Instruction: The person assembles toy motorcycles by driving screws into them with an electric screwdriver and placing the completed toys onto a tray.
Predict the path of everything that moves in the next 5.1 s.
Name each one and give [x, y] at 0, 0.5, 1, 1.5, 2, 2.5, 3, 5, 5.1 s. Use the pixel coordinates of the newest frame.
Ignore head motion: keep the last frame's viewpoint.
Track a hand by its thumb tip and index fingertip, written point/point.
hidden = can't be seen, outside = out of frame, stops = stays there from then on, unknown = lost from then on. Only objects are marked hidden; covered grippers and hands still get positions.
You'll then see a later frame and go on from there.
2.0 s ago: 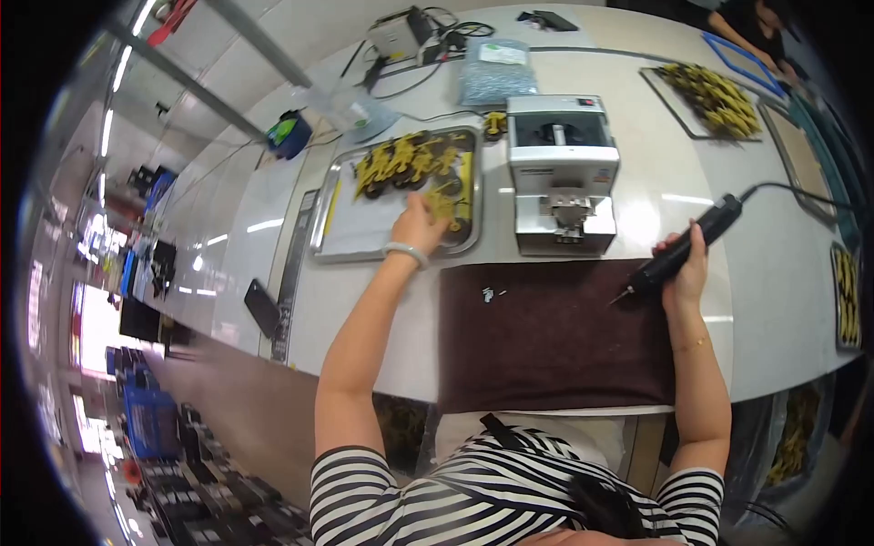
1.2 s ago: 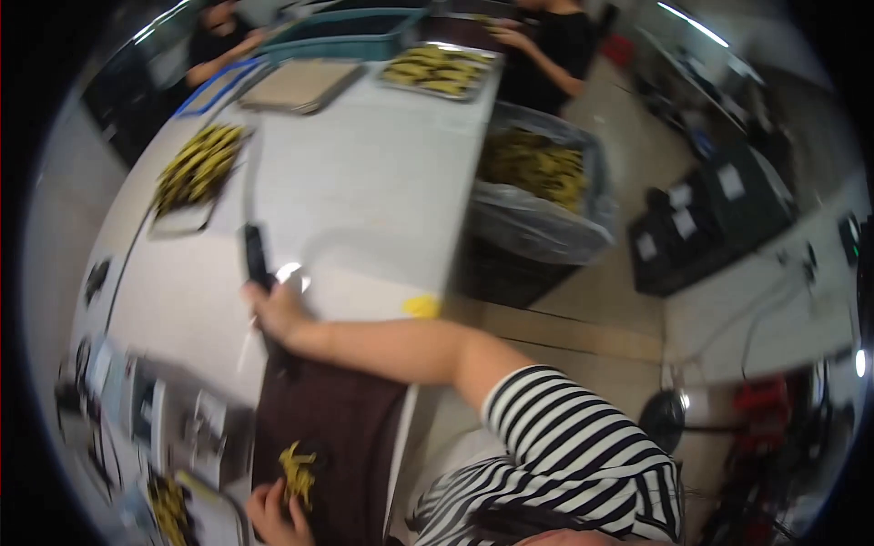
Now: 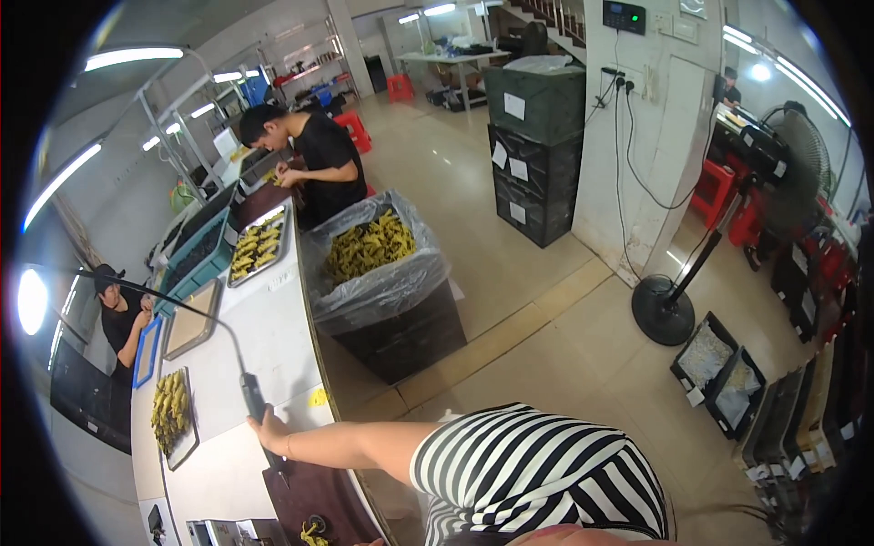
black electric screwdriver: [261, 420] [276, 409] [288, 403] [222, 444] [184, 524] outside [226, 528] [241, 509] [246, 516]
left hand: outside/[378, 542] outside/[387, 545] outside/[388, 537] outside [338, 543]/[322, 544] stops
right hand: [245, 417]/[265, 409] [259, 413]/[283, 398] [276, 406]/[290, 411] [201, 434]/[200, 434] [188, 535]/[166, 518] outside [226, 535]/[210, 519] [248, 518]/[214, 492] [254, 523]/[225, 503]

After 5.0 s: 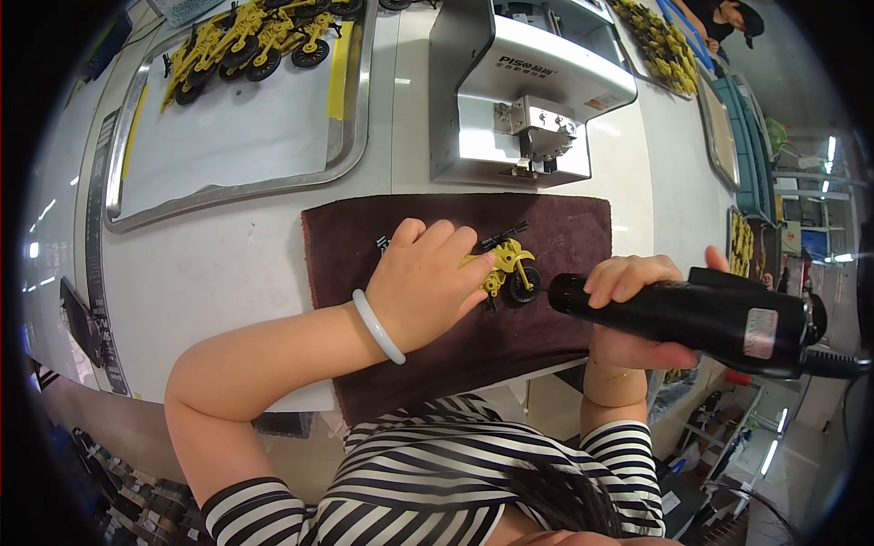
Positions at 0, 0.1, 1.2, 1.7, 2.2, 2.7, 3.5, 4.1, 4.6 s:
black electric screwdriver: [687, 317] [677, 325] [715, 98] [672, 321] [650, 329] [771, 230] [651, 346] [615, 365] [590, 385]
right hand: [691, 394]/[716, 238] [674, 386]/[697, 250] [758, 124]/[710, 28] [677, 408]/[700, 220] [640, 409]/[658, 248] [800, 311]/[788, 140] [668, 411]/[686, 229] [614, 465]/[666, 275] [543, 465]/[565, 340]

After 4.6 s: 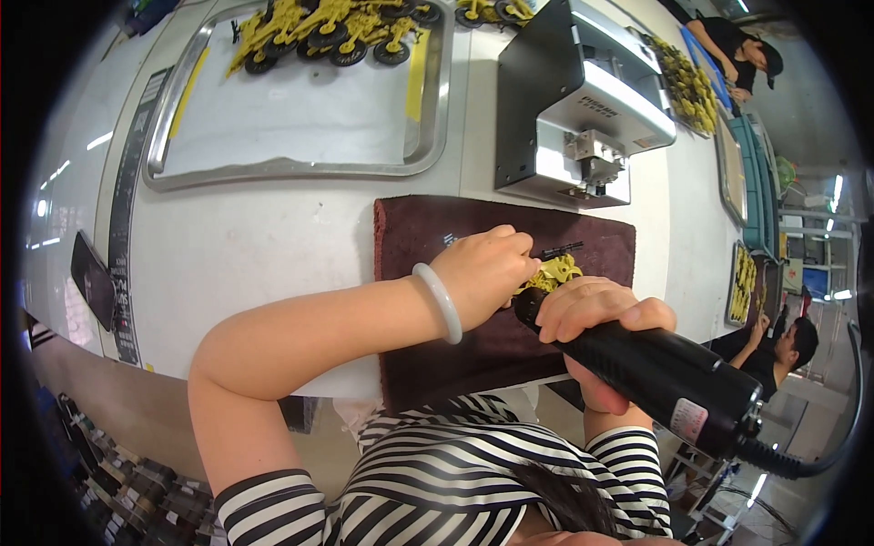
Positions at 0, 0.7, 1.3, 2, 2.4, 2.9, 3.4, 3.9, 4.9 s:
black electric screwdriver: [642, 362] [742, 157] [700, 240] [722, 308] [710, 323] [700, 282] [673, 232] [672, 212] [675, 212]
yellow toy motorcycle: [544, 277] [552, 277] [548, 283] [555, 276] [553, 276] [547, 281] [545, 284] [545, 282] [384, 370]
left hand: [499, 293]/[533, 266] [513, 308]/[523, 290] [509, 315]/[521, 288] [550, 318]/[538, 306] [541, 322]/[531, 311] [517, 325]/[534, 288] [516, 321]/[533, 288] [509, 320]/[530, 289] [368, 414]/[372, 347]
right hand: [598, 436]/[627, 323] [770, 178]/[749, 105] [732, 296]/[694, 159] [771, 370]/[762, 235] [746, 406]/[748, 245] [718, 355]/[714, 194] [664, 287]/[638, 164] [667, 277]/[624, 158] [687, 199]/[676, 193]

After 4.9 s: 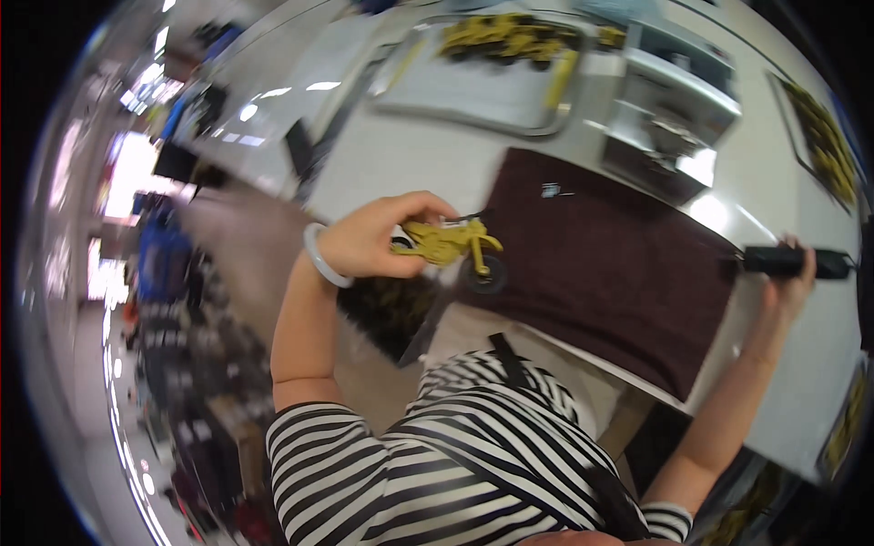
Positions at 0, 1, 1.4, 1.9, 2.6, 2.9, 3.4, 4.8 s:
black electric screwdriver: [792, 262] [778, 243] [772, 238] [769, 236] [764, 229] [767, 234] [767, 242] [753, 71]
left hand: [418, 270]/[446, 225] [458, 308]/[466, 292] [513, 341]/[509, 331] [584, 355]/[597, 333] [527, 345]/[535, 330] [527, 316]/[532, 298] [434, 377]/[449, 361] [590, 275]/[615, 237]
right hand: [804, 246]/[795, 239] [792, 225]/[785, 230] [789, 222]/[781, 228] [782, 220]/[779, 228] [777, 213]/[776, 223] [781, 215]/[777, 222] [783, 224]/[777, 229] [746, 64]/[743, 59]

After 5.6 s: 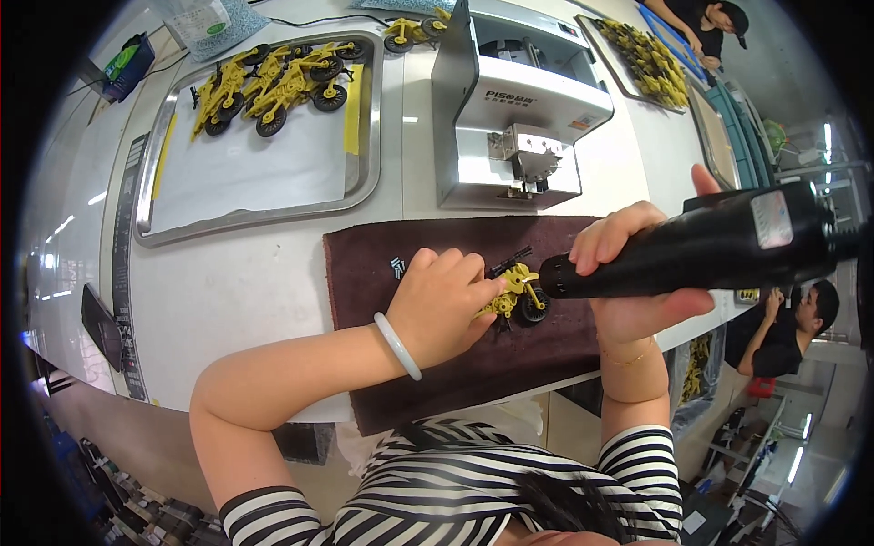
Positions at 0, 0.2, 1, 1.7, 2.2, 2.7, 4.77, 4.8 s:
black electric screwdriver: [686, 248] [675, 257] [689, 219] [705, 232] [667, 293] [661, 276] [667, 119] [664, 116]
yellow toy motorcycle: [504, 295] [501, 296] [498, 291] [502, 281] stops
right hand: [731, 317]/[687, 155] [698, 330]/[669, 165] [743, 289]/[700, 135] [755, 294]/[724, 151] [680, 359]/[687, 216] [684, 348]/[677, 200] [744, 166]/[706, 48] [727, 144]/[688, 40]

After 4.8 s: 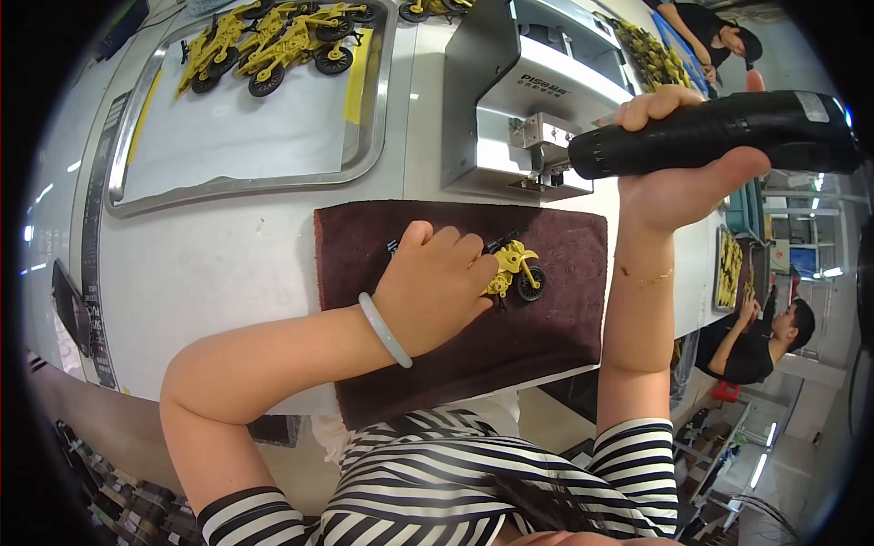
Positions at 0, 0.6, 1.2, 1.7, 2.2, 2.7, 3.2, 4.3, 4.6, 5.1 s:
black electric screwdriver: [707, 136] [651, 345] [609, 335] [733, 295] [709, 170] [646, 215] [643, 208] [654, 231] [668, 225] [674, 230]
yellow toy motorcycle: [500, 272] [508, 270] [505, 269] [524, 283] [516, 279] [515, 284] [518, 284] hidden hidden hidden
yellow toy motorcycle: [283, 53] [283, 53] [283, 53] [283, 53] [283, 53] [283, 53] [283, 53] [283, 53] [300, 35] [452, 183]
left hand: [479, 307]/[487, 269] [456, 305]/[493, 261] [469, 288]/[491, 264] [482, 298]/[510, 273] [471, 319]/[478, 296] [475, 321]/[488, 286] [478, 317]/[489, 284] [164, 326]/[156, 307] [293, 62]/[281, 32] [391, 210]/[421, 155]
right hand: [769, 181]/[739, 70] [696, 444]/[704, 261] [648, 433]/[557, 320] [788, 413]/[830, 234] [785, 242]/[725, 87] [661, 283]/[632, 119] [661, 282]/[598, 131] [680, 222]/[673, 208] [678, 214]/[670, 211] [684, 220]/[677, 215]

